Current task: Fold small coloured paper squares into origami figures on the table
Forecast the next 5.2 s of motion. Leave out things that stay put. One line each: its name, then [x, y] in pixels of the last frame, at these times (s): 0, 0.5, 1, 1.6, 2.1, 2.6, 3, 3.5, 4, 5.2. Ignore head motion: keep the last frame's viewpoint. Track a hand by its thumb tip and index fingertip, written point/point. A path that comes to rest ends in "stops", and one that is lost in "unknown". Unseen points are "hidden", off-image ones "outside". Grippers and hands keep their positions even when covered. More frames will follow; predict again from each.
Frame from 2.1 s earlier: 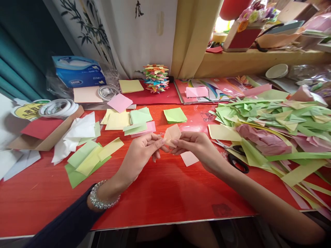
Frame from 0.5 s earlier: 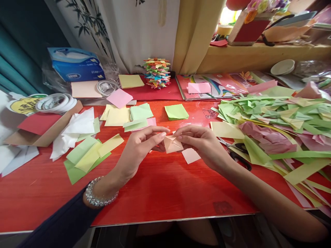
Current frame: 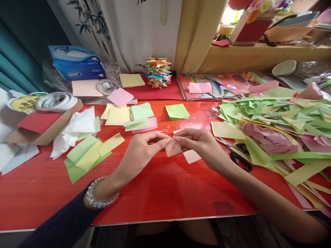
small peach origami paper: [173, 147] [171, 140] [173, 141] [172, 141] [172, 144] [171, 146] [169, 148] [170, 143] [172, 141] [173, 137]
left hand: [171, 139]/[174, 143] [168, 135]/[168, 138] [173, 140]/[173, 139] [164, 136]/[170, 137] [171, 143]/[175, 140] [171, 144]/[178, 139] [173, 141]/[170, 147] [173, 143]/[173, 144] [170, 139]/[173, 138] [167, 140]/[176, 138]
right hand: [176, 138]/[172, 140] [175, 143]/[170, 142] [177, 138]/[173, 143] [179, 138]/[172, 137] [170, 153]/[171, 156] [170, 148]/[168, 158] [174, 144]/[170, 151] [175, 141]/[173, 148] [176, 139]/[176, 143] [180, 137]/[176, 136]

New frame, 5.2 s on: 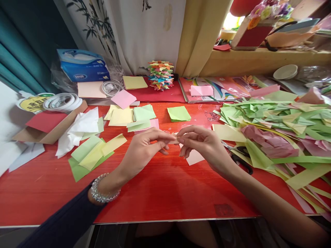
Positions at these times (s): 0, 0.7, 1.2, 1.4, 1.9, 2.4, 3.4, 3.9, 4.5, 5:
small peach origami paper: [175, 138] [175, 139] [174, 139] [173, 141] [173, 142] [171, 144] [171, 146] [172, 140] stops
left hand: [169, 141]/[178, 139] [169, 141]/[176, 140] [174, 140]/[173, 141] [174, 141]/[173, 145] [174, 142]/[173, 146] [175, 146]/[173, 152] [172, 138]/[170, 143] [173, 140]/[171, 144] [171, 144]/[181, 136] [172, 141]/[177, 130]
right hand: [182, 138]/[178, 137] [179, 138]/[174, 140] [176, 139]/[172, 144] [176, 140]/[173, 146] [176, 140]/[174, 147] [175, 145]/[175, 147] [173, 146]/[170, 151] [173, 147]/[171, 153] [175, 145]/[171, 151] [173, 146]/[169, 148]

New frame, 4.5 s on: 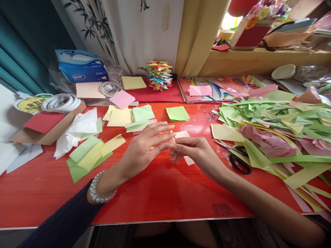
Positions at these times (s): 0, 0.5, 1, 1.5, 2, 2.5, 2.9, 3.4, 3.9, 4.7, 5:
small peach origami paper: [172, 141] [170, 141] [174, 148] [175, 149] [172, 142] [170, 147] [167, 148] [171, 148] [176, 143] [170, 145] [171, 146]
left hand: [169, 144]/[179, 136] [170, 141]/[175, 131] [166, 149]/[175, 147] [167, 152]/[174, 151] [171, 143]/[169, 140] [171, 143]/[172, 143] [171, 142]/[171, 146] [171, 143]/[172, 137] [171, 148]/[175, 147] [170, 141]/[169, 148] [168, 143]/[173, 140]
right hand: [173, 145]/[169, 151] [171, 147]/[167, 149] [176, 139]/[170, 149] [175, 143]/[175, 152] [177, 142]/[167, 144] [172, 146]/[166, 151] [170, 148]/[166, 155] [173, 144]/[174, 154] [178, 135]/[177, 152] [173, 146]/[173, 148] [176, 144]/[175, 148]

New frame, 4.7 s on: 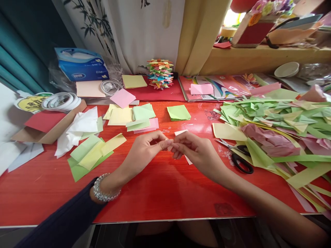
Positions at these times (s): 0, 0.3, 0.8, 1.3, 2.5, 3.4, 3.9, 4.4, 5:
small peach origami paper: [171, 144] [173, 145] [171, 142] [171, 143] [152, 133] [163, 147] stops
left hand: [172, 140]/[171, 147] [170, 141]/[174, 139] [168, 139]/[170, 143] [164, 148]/[170, 147] [153, 129]/[154, 132] [154, 134]/[153, 129] outside/[18, 10] [116, 54]/[114, 51] [131, 79]/[137, 75]
right hand: [175, 145]/[174, 147] [177, 143]/[176, 147] [179, 146]/[176, 148] [178, 151]/[173, 145] [154, 149]/[156, 150] [168, 141]/[164, 137] [7, 220]/outside [79, 190]/[69, 177] outside/[216, 24]

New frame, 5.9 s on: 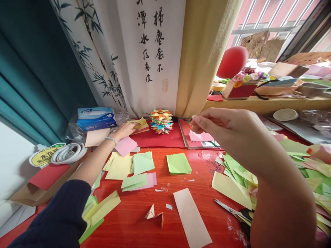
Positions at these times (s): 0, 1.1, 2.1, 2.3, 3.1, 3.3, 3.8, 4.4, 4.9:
right hand: [198, 121]/[198, 133] [193, 122]/[195, 136] [190, 121]/[197, 136] [189, 120]/[196, 136] [188, 124]/[201, 140] [187, 124]/[201, 140] [186, 125]/[203, 142] [184, 127]/[201, 144] [187, 129]/[203, 143]

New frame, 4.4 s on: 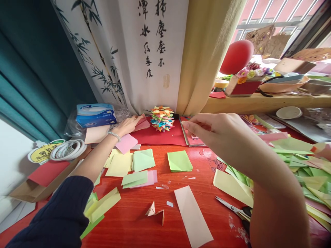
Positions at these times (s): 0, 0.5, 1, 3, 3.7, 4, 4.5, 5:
pink paper sheet: [141, 123] [141, 123] [139, 119] [102, 168] stops
left hand: [135, 123]/[143, 117] [138, 124]/[138, 121] [137, 117]/[136, 115] [144, 225]/[153, 205] [162, 221]/[158, 201] [150, 197]/[147, 193] [154, 197]/[158, 192] [156, 210]/[160, 209]

